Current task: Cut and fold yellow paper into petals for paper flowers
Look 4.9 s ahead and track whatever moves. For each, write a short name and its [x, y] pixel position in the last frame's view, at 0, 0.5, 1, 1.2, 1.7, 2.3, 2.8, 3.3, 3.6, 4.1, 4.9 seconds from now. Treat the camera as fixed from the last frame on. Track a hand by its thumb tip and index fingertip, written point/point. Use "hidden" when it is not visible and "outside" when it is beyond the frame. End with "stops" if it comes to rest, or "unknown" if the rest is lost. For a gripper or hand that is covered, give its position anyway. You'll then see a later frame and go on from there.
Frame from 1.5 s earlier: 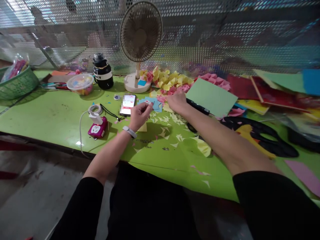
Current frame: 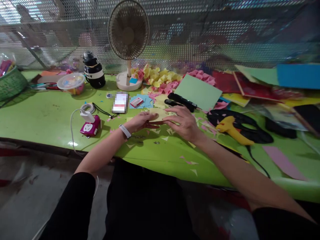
small yellow paper piece: [158, 115] [162, 118] [161, 119] [160, 119] [162, 119] [163, 120] [164, 117] [162, 117] [162, 118] [168, 111] [163, 121]
left hand: [158, 115]/[157, 118] [166, 122]/[166, 120] [165, 123]/[166, 119] [164, 124]/[166, 120] [163, 122]/[166, 115] [164, 123]/[167, 116] [164, 122]/[162, 117] [163, 123]/[162, 113] [161, 124]/[161, 114] [155, 112]/[154, 104] [160, 116]/[157, 122]
right hand: [164, 121]/[162, 121] [168, 120]/[169, 122] [167, 121]/[168, 121] [168, 121]/[168, 121] [168, 119]/[172, 120] [168, 119]/[171, 123] [165, 122]/[171, 126] [165, 124]/[169, 129] [166, 125]/[169, 129] [172, 120]/[172, 123] [169, 124]/[164, 123]

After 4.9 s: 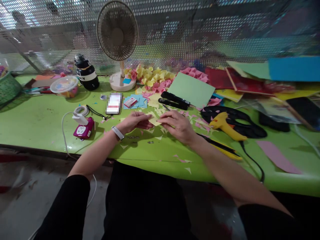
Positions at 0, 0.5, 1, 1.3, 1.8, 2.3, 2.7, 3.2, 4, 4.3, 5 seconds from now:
black-handled scissors: [169, 109] [169, 109] [169, 109] [169, 109] [169, 109] [169, 109] [169, 109] [169, 109] [171, 116] [169, 117] [160, 120]
small yellow paper piece: [154, 121] [156, 119] [158, 121] [158, 122] [159, 121] [157, 123] [157, 124] [157, 124] [150, 115] [150, 114] [146, 108]
left hand: [152, 116]/[150, 122] [157, 125]/[151, 126] [158, 126]/[158, 127] [158, 126]/[158, 128] [158, 126]/[156, 129] [160, 128]/[156, 131] [161, 129]/[157, 132] [158, 124]/[151, 129] [153, 115]/[150, 118] [152, 114]/[149, 118] [147, 109]/[144, 113]
right hand: [161, 124]/[156, 123] [159, 125]/[157, 125] [158, 123]/[160, 122] [158, 123]/[160, 123] [161, 119]/[165, 118] [157, 122]/[161, 125] [157, 122]/[162, 125] [157, 123]/[161, 129] [176, 121]/[181, 118] unknown

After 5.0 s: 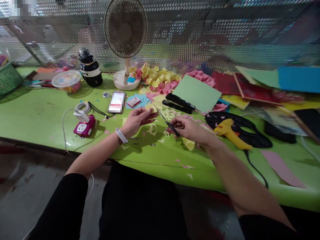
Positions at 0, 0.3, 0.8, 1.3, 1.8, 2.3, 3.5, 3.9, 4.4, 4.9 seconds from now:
black-handled scissors: [167, 123] [164, 123] [163, 123] [164, 123] [164, 124] [165, 124] [177, 118] [177, 118] [166, 120] [166, 120]
small yellow paper piece: [151, 109] [152, 110] [152, 111] [153, 112] [154, 113] [155, 115] [152, 115] [151, 116] [154, 115] [160, 125]
left hand: [152, 110]/[148, 114] [154, 112]/[150, 115] [153, 112]/[149, 116] [153, 111]/[150, 115] [154, 112]/[151, 116] [154, 113]/[152, 116] [151, 114]/[152, 113] [154, 117]/[154, 111] [155, 116]/[155, 107] [147, 109]/[147, 107]
right hand: [164, 132]/[169, 129] [162, 131]/[167, 129] [161, 129]/[167, 130] [162, 128]/[168, 131] [162, 129]/[168, 131] [162, 128]/[168, 131] [175, 122]/[181, 123] [177, 121]/[182, 122] [173, 119]/[174, 119] [159, 125]/[163, 128]

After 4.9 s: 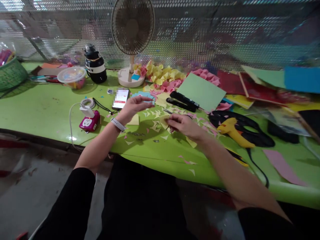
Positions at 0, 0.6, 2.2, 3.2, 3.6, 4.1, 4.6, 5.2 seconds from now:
small yellow paper piece: [164, 121] [164, 134] stops
small yellow paper piece: [162, 100] [162, 100] [159, 100] [161, 114] [167, 115] [167, 114] [167, 116] [166, 120]
left hand: [152, 106]/[152, 103] [137, 101]/[136, 102] unknown
right hand: [164, 121]/[167, 125] [169, 113]/[170, 115] [160, 102]/[161, 104] [163, 119]/[161, 118] [167, 117]/[169, 117] [169, 115]/[170, 116] [169, 115]/[172, 116] [165, 118]/[172, 124]

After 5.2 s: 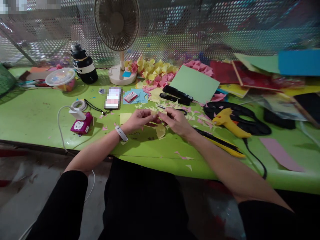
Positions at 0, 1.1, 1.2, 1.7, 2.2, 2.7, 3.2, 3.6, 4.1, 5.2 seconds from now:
left hand: [159, 116]/[157, 119] [151, 112]/[150, 114] [151, 112]/[149, 113] [154, 109]/[149, 114] [154, 115]/[150, 118] [154, 115]/[151, 117] [156, 118]/[156, 116] [157, 118]/[158, 116] [157, 117]/[158, 117] [158, 119]/[156, 120]
right hand: [157, 115]/[165, 121] [159, 118]/[162, 121] [159, 119]/[163, 121] [155, 122]/[156, 122] [158, 120]/[154, 115] [157, 119]/[156, 118] [158, 115]/[160, 117] [159, 115]/[161, 116] [160, 115]/[161, 117] [158, 115]/[162, 120]

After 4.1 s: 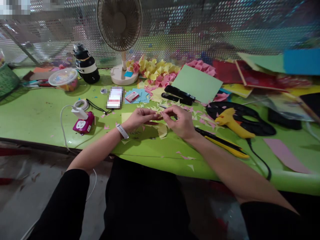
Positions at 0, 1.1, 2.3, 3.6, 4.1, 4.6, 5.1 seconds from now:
black-handled scissors: [165, 107] [165, 107] [175, 112] [162, 116] stops
small yellow paper piece: [159, 115] [159, 118] [155, 111] [150, 106] stops
left hand: [159, 116]/[159, 116] [160, 118]/[158, 119] [155, 113]/[153, 115] [151, 107]/[146, 110] stops
right hand: [161, 114]/[163, 116] [159, 115]/[164, 120] [181, 117]/[184, 114] [161, 122]/[164, 124] [160, 121]/[165, 124] [160, 120]/[167, 123] [160, 120]/[168, 123]

